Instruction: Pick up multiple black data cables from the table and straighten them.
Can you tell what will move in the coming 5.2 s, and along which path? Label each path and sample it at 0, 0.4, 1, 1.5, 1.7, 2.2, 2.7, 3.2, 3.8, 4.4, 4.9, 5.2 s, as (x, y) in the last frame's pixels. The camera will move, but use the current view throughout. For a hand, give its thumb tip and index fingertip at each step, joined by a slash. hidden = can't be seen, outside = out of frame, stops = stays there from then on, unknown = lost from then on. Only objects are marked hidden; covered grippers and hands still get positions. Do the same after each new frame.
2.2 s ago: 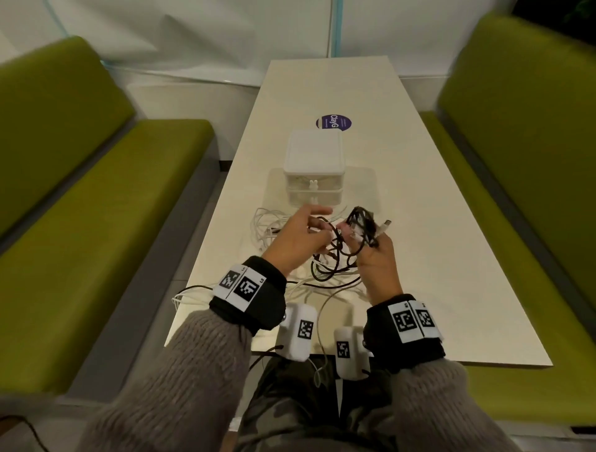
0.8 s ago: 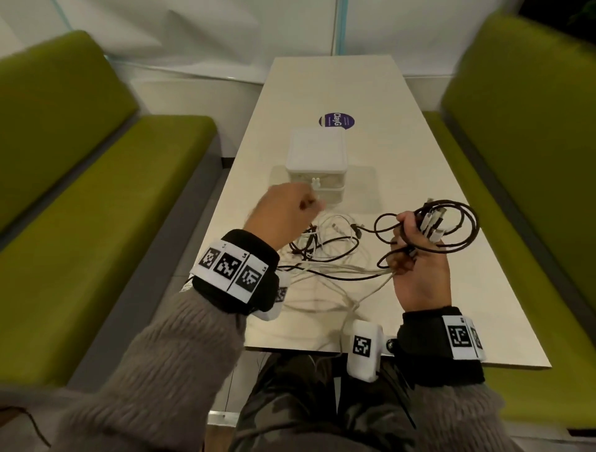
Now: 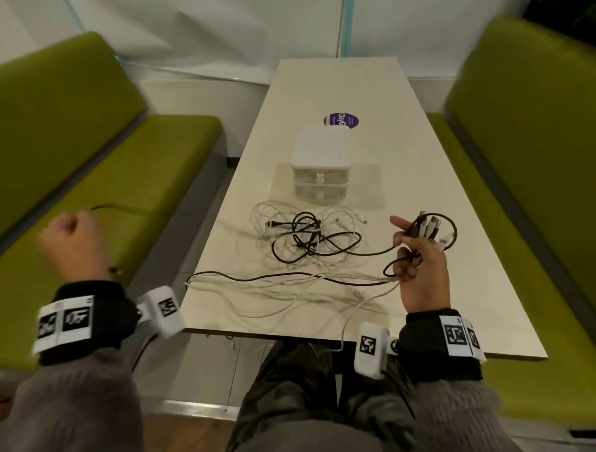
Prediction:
bundle of black and white data cables: (419, 240) (421, 242) (407, 237) (379, 237) (347, 239) (338, 268) (337, 269) (349, 240) (391, 252) (396, 249) (399, 248) (401, 234)
thin black data cable: (372, 252) (262, 275) (275, 291) (232, 299) (233, 297) hidden hidden hidden hidden hidden hidden hidden
white data cable: (303, 228) (303, 228) (303, 228) (303, 228) (303, 228) (303, 228) (303, 228) (303, 228) (303, 228) (303, 228) (348, 216) (332, 213)
left hand: (82, 218)/(101, 226) (75, 278)/(86, 281) (124, 230)/(119, 220) (359, 284)/(357, 291) (352, 264)/(358, 240) (337, 279)/(333, 283) (351, 278)/(343, 268) (347, 257)/(346, 261) (337, 288)/(330, 290) (328, 263)/(333, 275) (339, 214)/(340, 210) (333, 193)/(332, 197)
right hand: (402, 240)/(394, 220) (406, 244)/(404, 237) (394, 253)/(399, 241) (371, 242)/(370, 242) (344, 245)/(337, 256) (336, 224)/(315, 232) (341, 214)/(307, 227) (331, 233)/(309, 234) (403, 225)/(389, 242) (390, 234)/(383, 254) (393, 233)/(388, 254) (384, 223)/(382, 229)

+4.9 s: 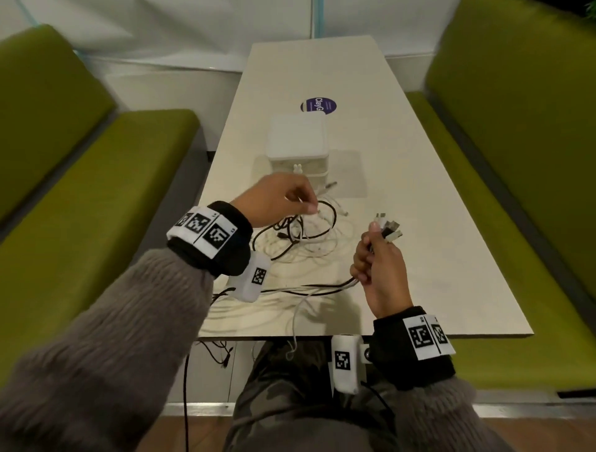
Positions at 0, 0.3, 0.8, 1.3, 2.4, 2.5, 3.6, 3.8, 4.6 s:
bundle of black and white data cables: (380, 238) (381, 223) (387, 224) (417, 231) (348, 225) (353, 225) (355, 210) (385, 211) (349, 212)
thick black data cable: (298, 228) (298, 228) (298, 228) (266, 229) (306, 197) (306, 195) (309, 204) (298, 217) (297, 221)
white data cable: (312, 216) (279, 219) (309, 240) (294, 244) (299, 216) (304, 218) (310, 199) (330, 195) (306, 189)
left hand: (317, 207)/(317, 203) (308, 186)/(306, 190) (319, 247)/(316, 254) (273, 241)/(271, 241) (319, 213)/(321, 214) (325, 216)/(320, 216) (326, 216)/(323, 220) (309, 209)/(305, 211) (314, 201)/(314, 205)
right hand: (373, 223)/(369, 245) (363, 212)/(362, 220) (368, 208)/(356, 213) (411, 211)/(400, 221) (316, 217)/(327, 232) (326, 219)/(330, 234) (333, 200)/(331, 201) (361, 198)/(354, 200) (318, 195)/(326, 212)

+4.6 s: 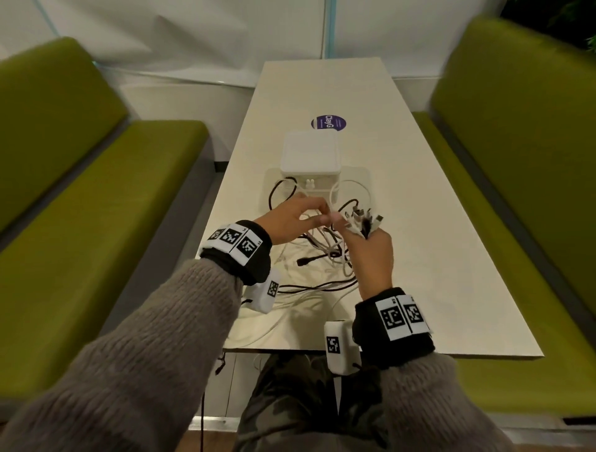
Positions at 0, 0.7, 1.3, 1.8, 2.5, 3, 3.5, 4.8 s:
bundle of black and white data cables: (363, 228) (404, 236) (381, 237) (395, 234) (403, 235) (407, 236) (359, 242) (400, 270)
thick black data cable: (321, 238) (332, 259) stops
white data cable: (343, 210) (360, 224) (354, 226) (362, 228) (366, 222) (258, 223) (290, 295) (293, 284)
left hand: (329, 217)/(328, 220) (310, 227)/(315, 224) (337, 240)/(336, 227) (338, 236)/(336, 234) (333, 206)/(334, 218) (154, 207)/(155, 212) (316, 240)/(320, 220) (203, 319)/(203, 296)
right hand: (333, 211)/(340, 228) (384, 221)/(382, 222) (355, 227)/(356, 221) (370, 221)/(367, 221) (379, 219)/(373, 225) (382, 240)/(372, 219) (342, 245)/(331, 251) (422, 226)/(410, 247)

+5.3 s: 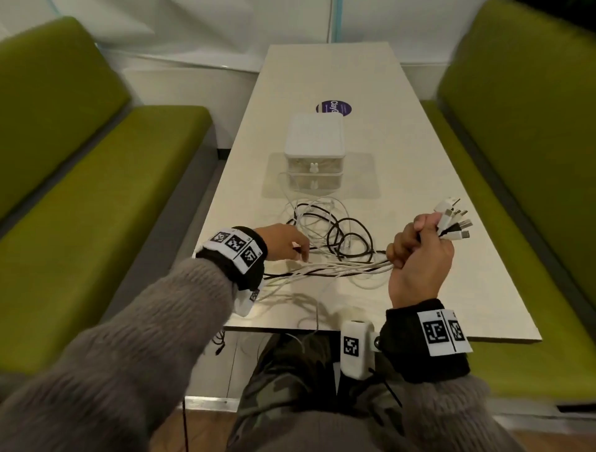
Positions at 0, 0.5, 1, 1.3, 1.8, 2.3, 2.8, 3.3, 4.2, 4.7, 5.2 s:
bundle of black and white data cables: (433, 235) (428, 229) (419, 218) (417, 218) (406, 220) (436, 227) (448, 228) (439, 230) (450, 229) (398, 219) (417, 220)
thick black data cable: (335, 232) (349, 230) (336, 160) (350, 212) (355, 225) (345, 212) (352, 214) (348, 222) (351, 214) (344, 215) (363, 219)
left hand: (299, 254)/(305, 258) (295, 227)/(299, 224) (309, 64)/(303, 59) (353, 166)/(355, 157) (354, 233)/(357, 234) (319, 226)/(330, 208) (313, 217)/(310, 218) (327, 176)/(318, 197) (323, 215)/(321, 222) (338, 192)/(339, 206) (345, 214)/(337, 227)
right hand: (433, 212)/(417, 230) (423, 211)/(410, 228) (401, 207)/(389, 219) (392, 204)/(386, 196) (388, 208)/(375, 216) (417, 211)/(407, 219) (438, 207)/(421, 219) (424, 219)/(415, 221) (435, 204)/(422, 206) (367, 201)/(377, 199) (393, 201)/(382, 208)

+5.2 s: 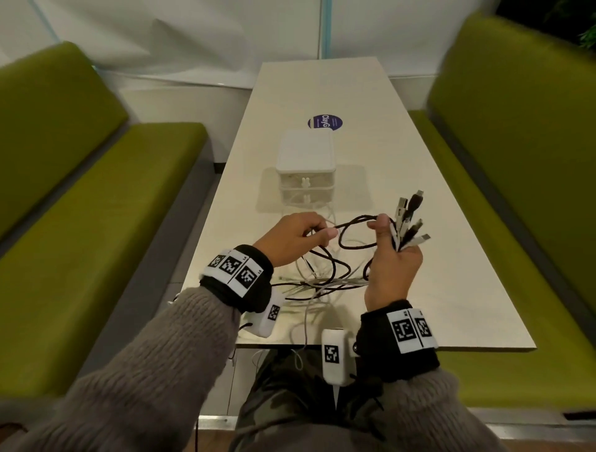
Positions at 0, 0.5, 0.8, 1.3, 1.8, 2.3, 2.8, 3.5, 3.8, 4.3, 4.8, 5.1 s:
bundle of black and white data cables: (404, 233) (430, 249) (433, 249) (440, 250) (417, 239) (390, 230) (428, 243) (406, 228) (397, 225) (399, 226) (429, 239) (387, 224)
thick black data cable: (345, 238) (340, 227) (336, 231) (349, 227) (366, 178) (368, 211) (366, 232) (367, 215) (367, 215) (364, 219) (388, 213) (359, 208)
left hand: (334, 229)/(328, 242) (289, 218)/(307, 200) (274, 208)/(299, 208) (295, 231)/(292, 232) (323, 153)/(334, 166) (357, 223)/(365, 233) (315, 239)/(311, 240) (354, 198)/(364, 181) (362, 214)/(378, 204) (330, 221)/(332, 219) (315, 197)/(315, 198) (348, 226)/(349, 222)
right hand: (381, 215)/(370, 222) (418, 223)/(400, 232) (424, 225)/(404, 230) (430, 228)/(409, 233) (400, 216)/(406, 216) (365, 215)/(359, 218) (417, 227)/(399, 232) (375, 208)/(378, 213) (384, 201)/(366, 221) (382, 220)/(376, 223) (415, 213)/(410, 219) (347, 211)/(356, 215)

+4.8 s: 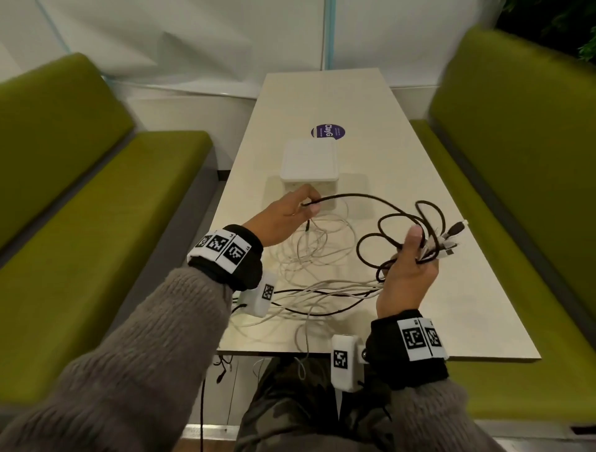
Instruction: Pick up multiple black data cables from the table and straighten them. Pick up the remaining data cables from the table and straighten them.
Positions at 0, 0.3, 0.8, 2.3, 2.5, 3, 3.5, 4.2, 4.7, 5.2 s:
bundle of black and white data cables: (432, 248) (390, 232) (386, 238) (367, 249) (378, 251) (369, 257) (352, 254) (328, 281) (324, 280) (329, 291)
thick black data cable: (391, 222) (362, 216) (352, 242) (329, 246) (273, 270) (185, 339) (190, 335) (307, 266) (312, 272) (326, 278)
left hand: (318, 206)/(319, 207) (352, 234)/(352, 230) (317, 245)/(330, 241) (287, 259)/(295, 254) (162, 245)/(172, 247) (363, 308)/(354, 269) (345, 295)/(341, 308) (316, 291)/(313, 277) (322, 291)/(310, 295) (333, 312)/(322, 253)
right hand: (417, 222)/(413, 228) (351, 220)/(359, 223) (351, 231)/(354, 234) (321, 265)/(342, 246) (351, 231)/(350, 243) (375, 227)/(359, 261) (356, 230)/(338, 263) (331, 240)/(328, 268) (342, 242)/(331, 266) (368, 240)/(352, 261)

